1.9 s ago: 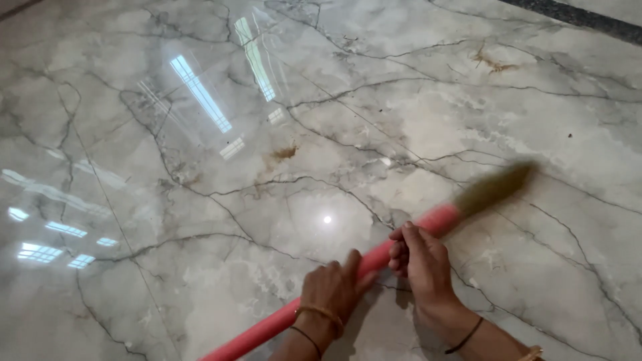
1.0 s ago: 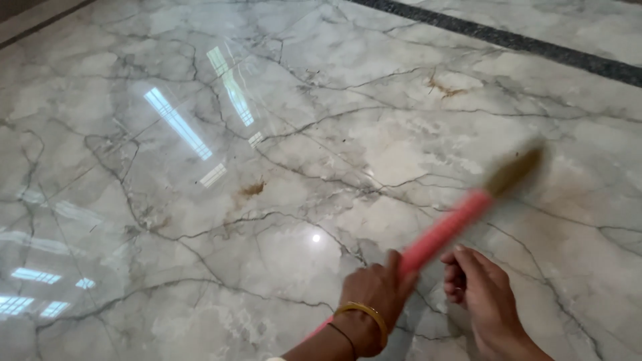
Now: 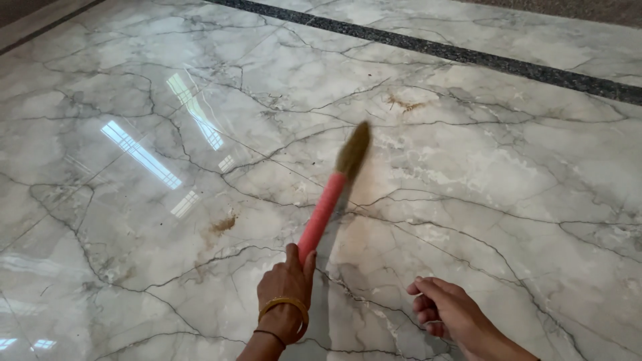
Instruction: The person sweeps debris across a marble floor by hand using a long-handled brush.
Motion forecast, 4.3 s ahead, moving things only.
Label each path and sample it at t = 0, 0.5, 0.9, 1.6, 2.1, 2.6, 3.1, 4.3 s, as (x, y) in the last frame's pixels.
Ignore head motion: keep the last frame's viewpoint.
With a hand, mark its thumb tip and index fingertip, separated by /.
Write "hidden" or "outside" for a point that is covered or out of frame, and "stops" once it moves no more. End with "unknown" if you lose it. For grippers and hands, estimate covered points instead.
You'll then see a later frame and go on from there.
grass broom with pink handle: (319, 219) (303, 236) (367, 257) (364, 224) (410, 251) (418, 257) (436, 232) (458, 206)
left hand: (313, 257)/(294, 264) (289, 281)/(270, 283) (344, 288)/(326, 279) (355, 251)/(335, 247) (387, 273)/(375, 255) (400, 269)/(394, 242) (424, 251)/(412, 232) (425, 236)/(411, 232)
right hand: (422, 282)/(413, 297) (401, 275)/(395, 292) (397, 263)/(388, 279) (413, 263)/(404, 277) (437, 253)/(430, 270) (421, 235)/(419, 250) (454, 201)/(444, 212) (430, 181)/(421, 192)

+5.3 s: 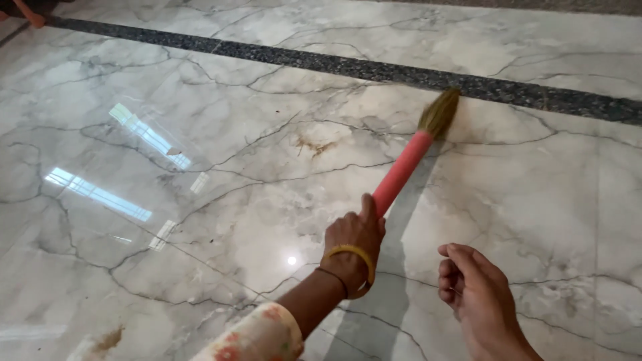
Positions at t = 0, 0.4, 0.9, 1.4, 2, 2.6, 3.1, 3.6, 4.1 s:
grass broom with pink handle: (394, 180) (469, 220) (418, 242) (396, 230) (429, 221) (449, 200) (452, 187) (425, 196) (409, 164)
left hand: (383, 223)/(363, 211) (443, 245)/(432, 216) (382, 272)/(371, 248) (360, 267)/(344, 250) (397, 248)/(379, 235) (426, 232)/(404, 227) (439, 216)/(416, 209) (416, 216)/(402, 199) (390, 199)/(373, 187)
right hand: (455, 251)/(440, 256) (510, 271)/(494, 275) (490, 256)/(479, 267) (470, 250)/(461, 260) (422, 265)/(415, 274) (459, 252)/(449, 260) (470, 198)/(467, 206) (435, 176)/(432, 188) (445, 172)/(434, 183)

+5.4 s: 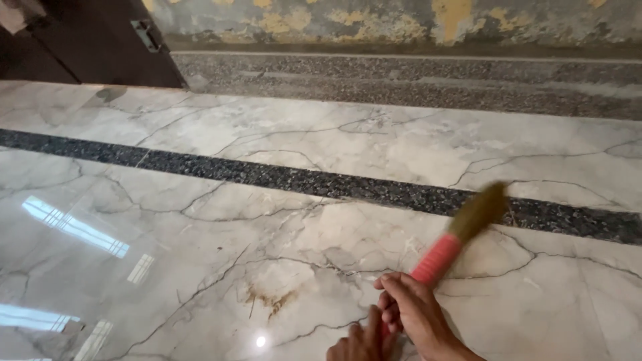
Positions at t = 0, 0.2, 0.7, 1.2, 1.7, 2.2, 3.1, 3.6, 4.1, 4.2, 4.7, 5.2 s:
grass broom with pink handle: (426, 271) (351, 249) (377, 244) (504, 264) (530, 241) (528, 247) (516, 285) (529, 277) (506, 272) (515, 262) (490, 276) (399, 283)
left hand: (388, 338)/(373, 298) (354, 302)/(333, 296) (371, 290)/(351, 281) (420, 294)/(418, 305) (415, 288)/(420, 294) (407, 295)/(414, 305) (449, 338)/(443, 341) (504, 321)/(498, 324) (502, 303)/(501, 304) (501, 301)/(499, 301) (439, 319)/(436, 315) outside/(319, 350)
right hand: (389, 279)/(378, 289) (399, 281)/(388, 292) (424, 276)/(413, 284) (470, 267)/(461, 283) (502, 236)/(502, 249) (496, 253)/(499, 265) (513, 319)/(516, 319) (529, 300)/(530, 304) (498, 279)/(498, 282) (506, 260)/(509, 265) (482, 286)/(484, 292) (373, 318)/(387, 315)

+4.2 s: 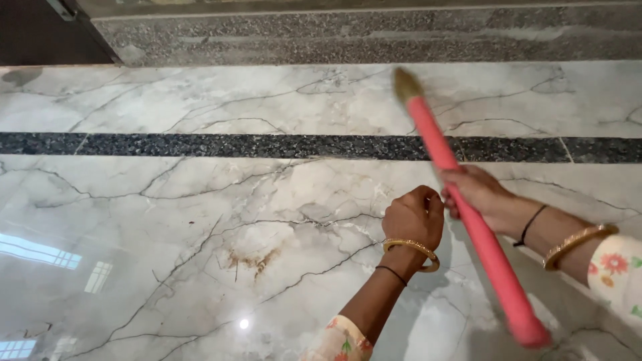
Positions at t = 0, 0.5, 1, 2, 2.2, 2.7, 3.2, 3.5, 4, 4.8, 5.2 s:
grass broom with pink handle: (451, 175) (430, 186) (359, 204) (261, 248) (265, 282) (259, 321) outside outside outside outside outside
small pile of straw debris: (251, 261) (251, 261) (251, 261) (251, 261) (251, 261) (251, 261) (251, 261) (251, 261) (251, 261) (156, 322) outside
left hand: (436, 198)/(436, 201) (389, 219)/(388, 220) (295, 263)/(294, 258) (237, 342)/(233, 338) outside/(249, 351) outside outside outside outside outside outside
right hand: (443, 175)/(448, 180) (424, 195)/(428, 202) (340, 237)/(352, 234) (244, 268)/(250, 278) (262, 304)/(263, 312) (255, 348)/(260, 360) outside (261, 347)/outside outside outside outside

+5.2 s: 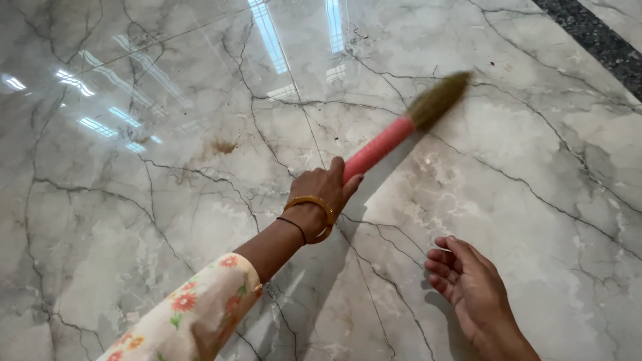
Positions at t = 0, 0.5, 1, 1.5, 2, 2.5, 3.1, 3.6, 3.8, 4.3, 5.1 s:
grass broom with pink handle: (361, 162) (398, 179) (427, 180) (484, 226) (504, 264) (500, 286) (538, 260) (625, 331) outside outside (625, 215)
small pile of straw debris: (439, 118) (364, 101) stops
left hand: (360, 179)/(334, 179) (398, 194)/(371, 186) (432, 189)/(407, 177) (486, 240)/(460, 219) (498, 280)/(478, 247) (493, 296)/(473, 266) (519, 278)/(503, 246) (593, 333)/(596, 297) (608, 294)/(582, 265) outside (599, 248)/(566, 228)
right hand: (456, 241)/(439, 245) (472, 238)/(456, 241) (535, 221)/(524, 237) (561, 257)/(560, 275) (575, 258)/(560, 269) (537, 249)/(520, 251) (619, 246)/(600, 247) outside outside outside outside

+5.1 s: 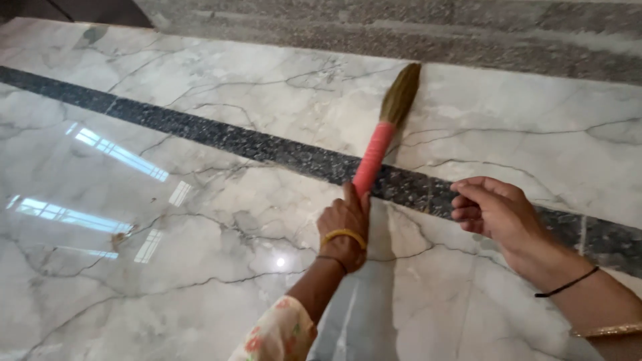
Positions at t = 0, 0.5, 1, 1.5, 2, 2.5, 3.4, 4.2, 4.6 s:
grass broom with pink handle: (367, 170) (336, 182) (308, 190) (328, 229) (361, 228) (337, 207) (266, 159) (289, 237) (217, 220)
left hand: (370, 198)/(351, 198) (338, 205)/(321, 206) (302, 212)/(288, 206) (318, 249)/(305, 236) (356, 245)/(342, 228) (330, 227)/(315, 211) (269, 180)/(255, 188) (269, 268)/(252, 247) (213, 252)/(198, 261)
right hand: (463, 186)/(456, 192) (406, 194)/(403, 202) (402, 218)/(401, 231) (378, 212)/(377, 222) (368, 186)/(371, 200) (335, 182)/(337, 193) (331, 179)/(330, 190) (307, 188)/(308, 197) (297, 188)/(299, 197)

